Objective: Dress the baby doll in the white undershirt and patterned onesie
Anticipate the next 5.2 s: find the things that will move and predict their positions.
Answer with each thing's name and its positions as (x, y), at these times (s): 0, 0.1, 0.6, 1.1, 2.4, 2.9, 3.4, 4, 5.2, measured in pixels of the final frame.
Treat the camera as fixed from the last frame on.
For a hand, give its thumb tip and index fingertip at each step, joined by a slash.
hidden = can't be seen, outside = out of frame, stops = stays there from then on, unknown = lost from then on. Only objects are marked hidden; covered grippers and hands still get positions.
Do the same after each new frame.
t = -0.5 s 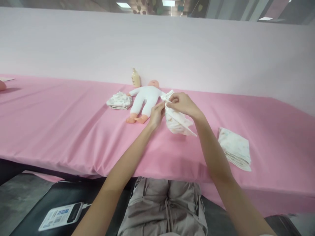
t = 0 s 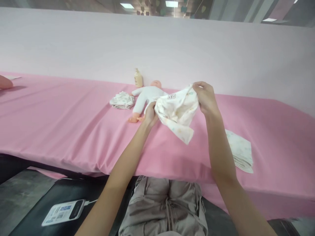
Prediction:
white baby undershirt: (177, 111) (179, 117) (187, 115) (205, 117) (192, 124) (182, 113) (181, 104) (181, 104) (169, 115)
baby doll: (149, 96) (149, 96) (149, 96) (149, 96) (149, 96) (149, 96) (151, 96) (157, 83) (184, 110)
right hand: (190, 85)/(191, 87) (186, 89)/(192, 91) (205, 91)/(207, 88) (211, 86)/(212, 81) (214, 114)/(217, 115) (201, 109)/(206, 111) (188, 97)/(187, 96) (164, 82)/(163, 83) (190, 105)/(189, 102)

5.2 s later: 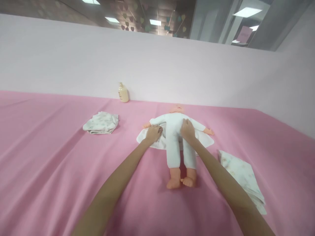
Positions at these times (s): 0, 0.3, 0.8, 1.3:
left hand: (163, 127)/(163, 129) (162, 129)/(162, 131) (158, 123)/(154, 124) (150, 121)/(152, 114)
right hand: (184, 125)/(183, 120) (161, 122)/(160, 115) (160, 116)/(161, 112) (160, 119)/(157, 115)

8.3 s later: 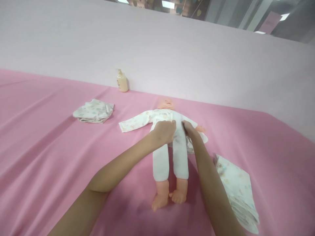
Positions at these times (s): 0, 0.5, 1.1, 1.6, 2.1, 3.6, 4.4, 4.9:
left hand: (171, 135)/(173, 130) (185, 135)/(184, 135) (186, 135)/(183, 133) (185, 133)/(181, 130) (192, 114)/(198, 107) (187, 118)/(194, 116) stops

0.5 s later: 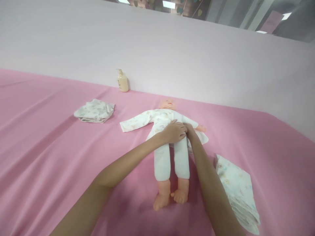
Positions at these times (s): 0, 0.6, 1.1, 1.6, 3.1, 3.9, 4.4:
left hand: (185, 134)/(185, 134) (186, 135)/(184, 132) (185, 133)/(182, 130) (193, 114)/(199, 106) (188, 117)/(195, 116) stops

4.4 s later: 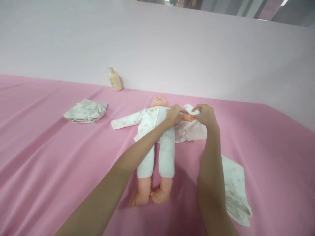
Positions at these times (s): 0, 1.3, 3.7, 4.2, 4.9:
white baby undershirt: (150, 121) (152, 126) (127, 138) stops
patterned baby pants: (235, 188) (235, 188) (235, 188) (235, 188) outside
left hand: (181, 114)/(187, 113) (176, 102)/(174, 104) unknown
right hand: (196, 117)/(192, 113) (168, 119)/(164, 111) (215, 211)/(220, 195) (215, 212)/(218, 194) outside

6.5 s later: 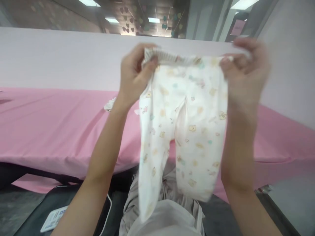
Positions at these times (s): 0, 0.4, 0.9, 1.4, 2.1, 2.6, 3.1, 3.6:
patterned baby pants: (182, 125) (168, 135) (167, 136) (168, 137) (168, 138) (171, 135) (174, 135) (176, 135)
left hand: (158, 62)/(159, 57) (163, 114)/(164, 112) (166, 112)/(166, 113) (168, 119)/(166, 120) (165, 116)/(164, 114) (164, 113)/(166, 112) (167, 118)/(169, 115) (168, 117)/(168, 116)
right hand: (219, 66)/(225, 50) (174, 111)/(173, 108) (166, 116)/(166, 113) (165, 120)/(168, 119) (166, 123)/(165, 118) (167, 120)/(166, 118) (168, 120)/(167, 115) (170, 112)/(169, 113)

